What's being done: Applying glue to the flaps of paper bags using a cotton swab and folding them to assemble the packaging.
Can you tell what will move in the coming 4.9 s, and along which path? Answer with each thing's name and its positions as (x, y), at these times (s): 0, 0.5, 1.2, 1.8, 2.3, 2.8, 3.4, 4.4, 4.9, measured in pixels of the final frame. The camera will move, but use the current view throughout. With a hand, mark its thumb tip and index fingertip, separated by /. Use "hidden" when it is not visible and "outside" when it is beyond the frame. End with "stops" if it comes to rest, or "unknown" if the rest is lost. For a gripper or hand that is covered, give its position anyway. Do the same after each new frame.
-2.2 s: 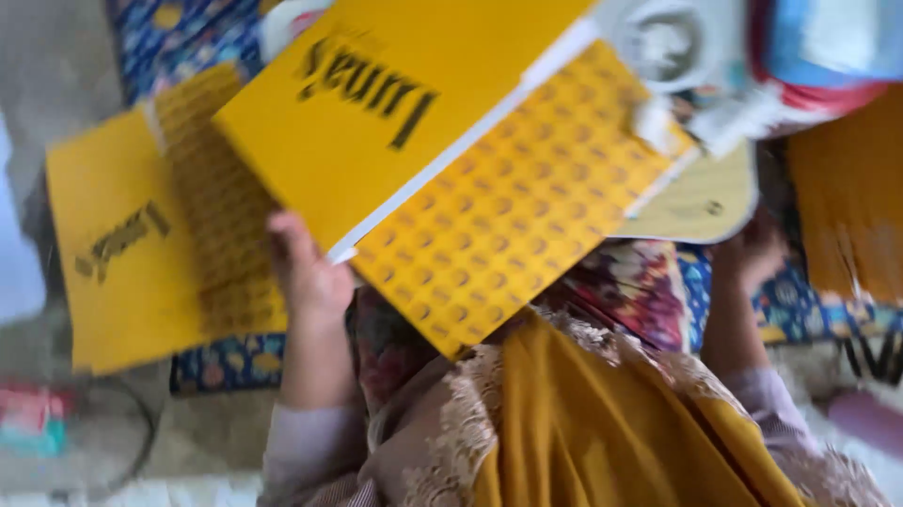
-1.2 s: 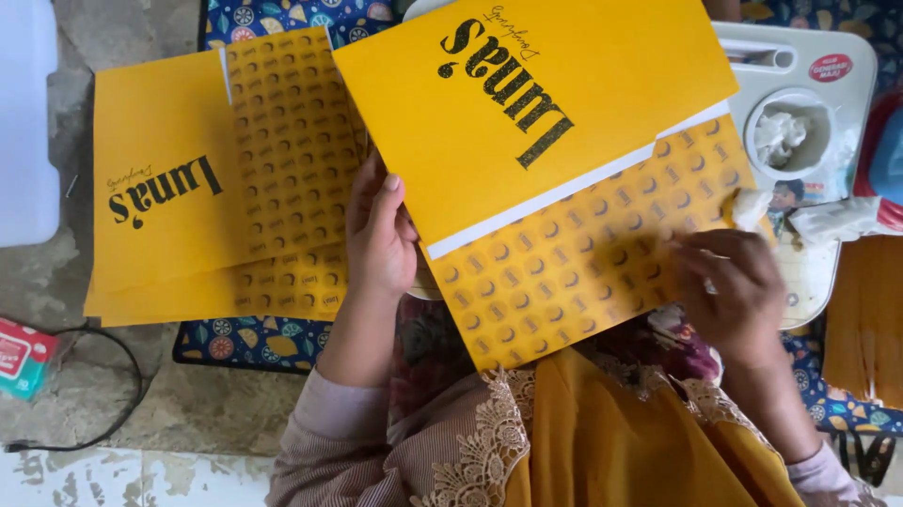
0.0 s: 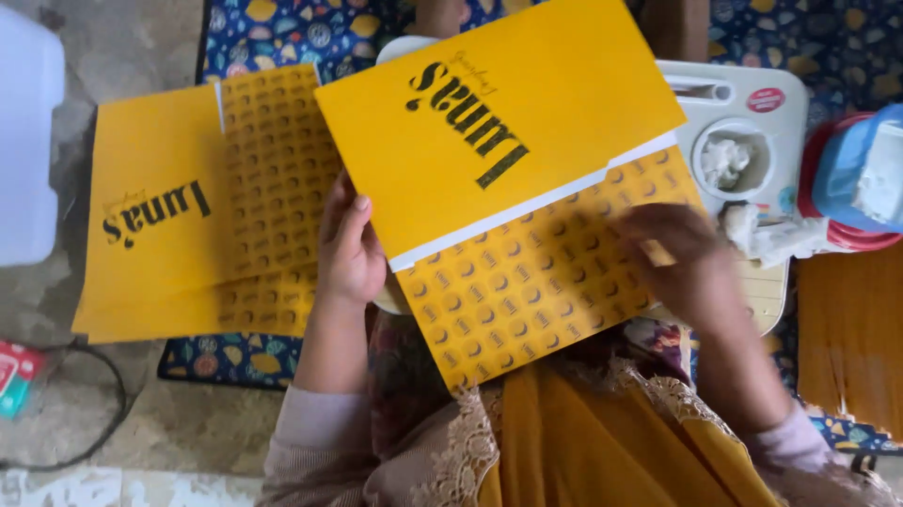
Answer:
yellow Luna's paper bag: (511, 176) (511, 179) (538, 231) (539, 235) (535, 237) (540, 217) (572, 214) (574, 218) (568, 212)
left hand: (364, 202)/(360, 161) (361, 190)/(357, 158) (400, 192)/(383, 147) (404, 197)/(394, 153) (391, 187)/(389, 150) (415, 240)/(407, 175) (443, 277)/(425, 182) (447, 218)/(449, 196) (461, 261)/(439, 183)
right hand: (627, 238)/(621, 229) (455, 304)/(451, 237) (461, 310)/(453, 290) (484, 295)/(473, 272) (492, 290)/(484, 271) (605, 267)/(602, 247) (634, 256)/(636, 232) (660, 251)/(662, 243) (630, 251)/(645, 247)

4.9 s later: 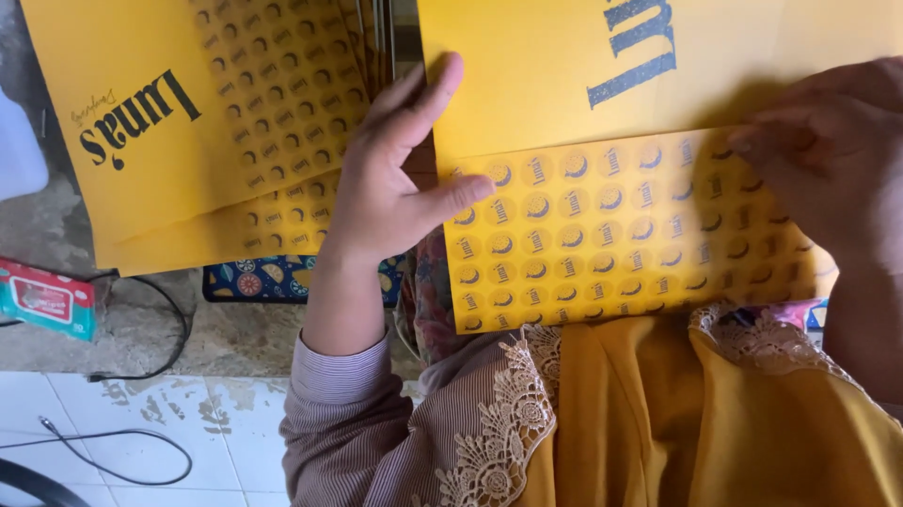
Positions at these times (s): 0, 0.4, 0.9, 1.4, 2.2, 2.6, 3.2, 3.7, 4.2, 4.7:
yellow Luna's paper bag: (660, 87) (652, 90) (650, 90) (646, 90) (640, 86) (631, 87) (633, 93) (645, 93) stops
left hand: (499, 184)/(458, 71) (496, 183)/(455, 67) (490, 155)/(456, 60) (495, 169)/(452, 58) (482, 160)/(441, 59) (497, 169)/(436, 60) (501, 186)/(440, 68) (509, 191)/(443, 61) (501, 165)/(466, 74) (498, 171)/(480, 82)
right hand: (739, 131)/(766, 125) (730, 135)/(751, 119) (730, 130)/(753, 119) (720, 129)/(747, 117) (715, 135)/(744, 126) (712, 129)/(741, 125) (715, 139)/(742, 128) (725, 140)/(753, 134) (715, 135)/(743, 130) (712, 138)/(739, 129)

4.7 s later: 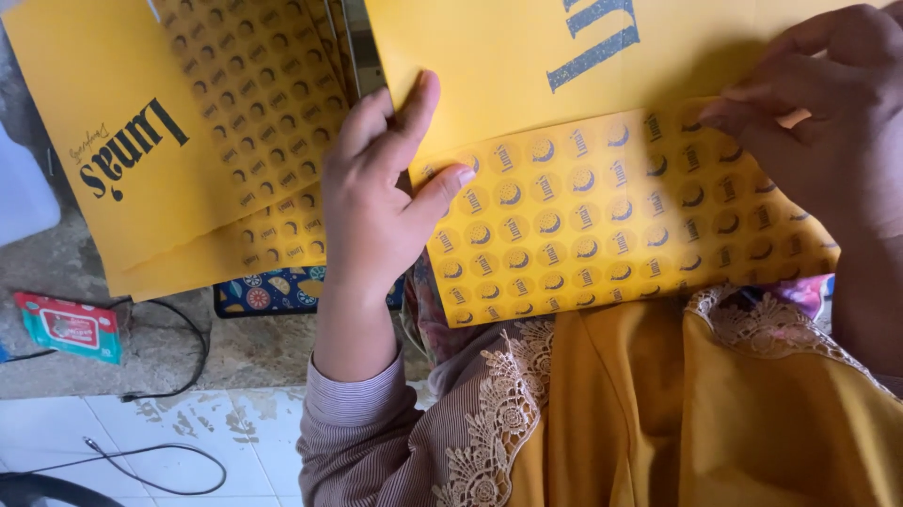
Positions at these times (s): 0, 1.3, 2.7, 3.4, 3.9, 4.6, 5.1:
yellow Luna's paper bag: (621, 65) (620, 75) (635, 57) (635, 35) (626, 38) (621, 44) (627, 49)
left hand: (468, 169)/(430, 80) (442, 102)/(433, 59) (425, 158)/(385, 44) (426, 107)/(417, 46) (439, 143)/(436, 77) (476, 199)/(424, 93) (483, 197)/(433, 87)
right hand: (708, 109)/(738, 96) (691, 134)/(705, 119) (674, 173)/(696, 99) (544, 220)/(559, 111) (501, 221)/(529, 125) (503, 238)/(525, 137) (508, 233)/(529, 136)

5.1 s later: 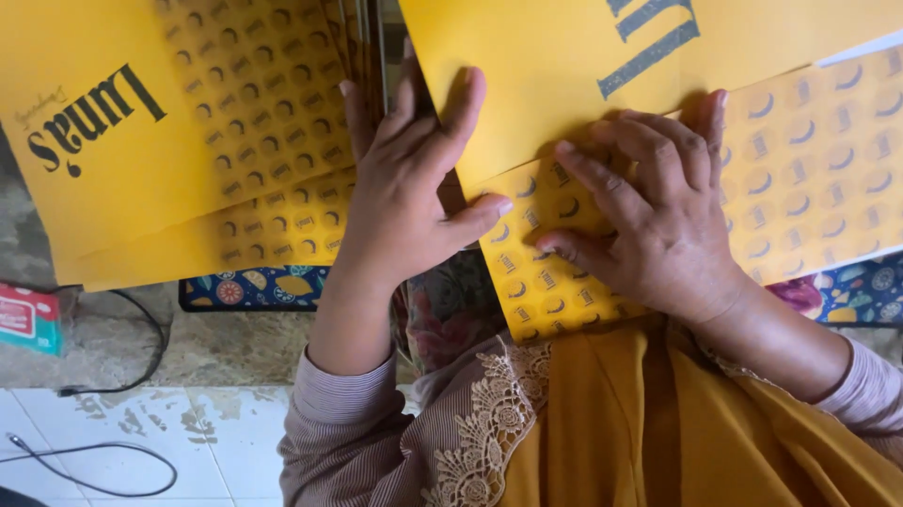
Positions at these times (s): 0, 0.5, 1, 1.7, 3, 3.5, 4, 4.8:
left hand: (504, 200)/(473, 81) (518, 186)/(475, 80) (523, 182)/(477, 74) (513, 182)/(482, 77) (520, 180)/(470, 76) (511, 175)/(470, 74) stops
right hand: (530, 239)/(561, 141) (530, 234)/(560, 138) (530, 234)/(561, 138) (546, 241)/(565, 148) (580, 245)/(591, 165) (579, 246)/(593, 163) (582, 243)/(604, 156) (575, 248)/(606, 154)

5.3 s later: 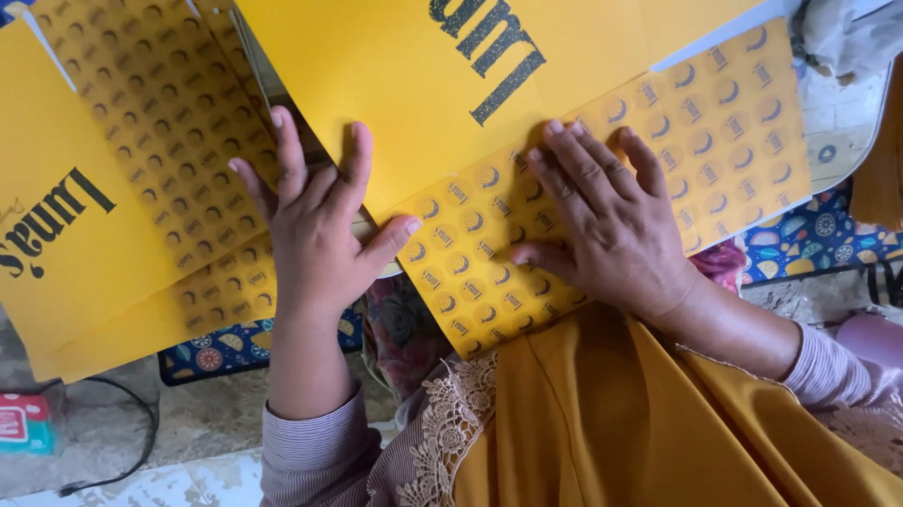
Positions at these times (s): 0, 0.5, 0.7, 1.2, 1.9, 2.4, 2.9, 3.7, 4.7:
small white cotton wad: (823, 31) (823, 31) (823, 31) (823, 31) (823, 31) (823, 31) (823, 31) (828, 38) (658, 91)
right hand: (502, 255)/(534, 147) (565, 180)/(560, 137) (564, 177)/(573, 130) (572, 172)/(627, 130) (573, 176)/(579, 114) (563, 172)/(571, 111) (549, 166)/(531, 122) (814, 51)/(842, 18) (683, 96)/(668, 92)

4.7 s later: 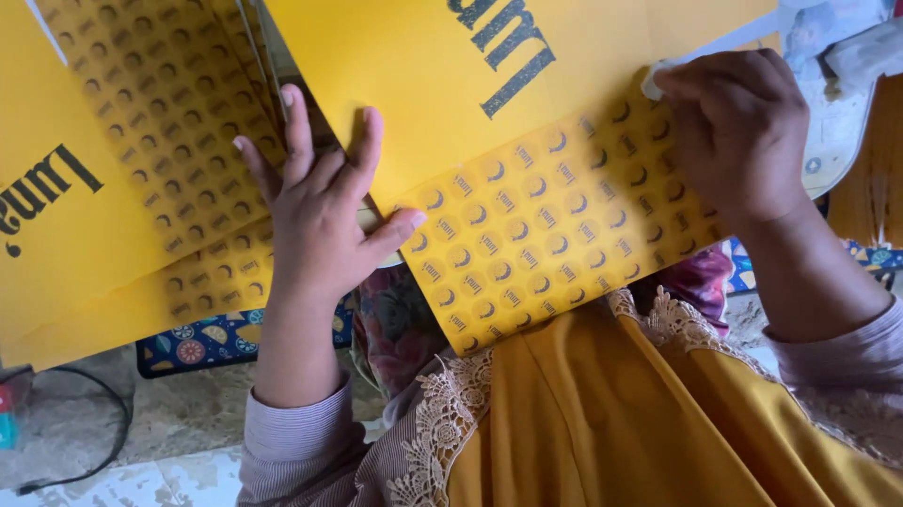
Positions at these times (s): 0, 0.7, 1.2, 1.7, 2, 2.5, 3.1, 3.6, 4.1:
yellow Luna's paper bag: (550, 82) (542, 73) (539, 75) (548, 73) (559, 74) (548, 63) (546, 66) (542, 70) (552, 79)
small white cotton wad: (657, 79) (475, 145) (469, 142) (464, 140) (461, 138) (878, 11) outside (833, 73) (773, 132)
right hand: (680, 88)/(665, 83) (505, 188)/(466, 153) (705, 122)/(711, 127) (733, 81)/(756, 94) (462, 228)/(442, 193) (879, 33)/outside (881, 30)/outside (798, 74)/(872, 38) (791, 132)/(810, 123)

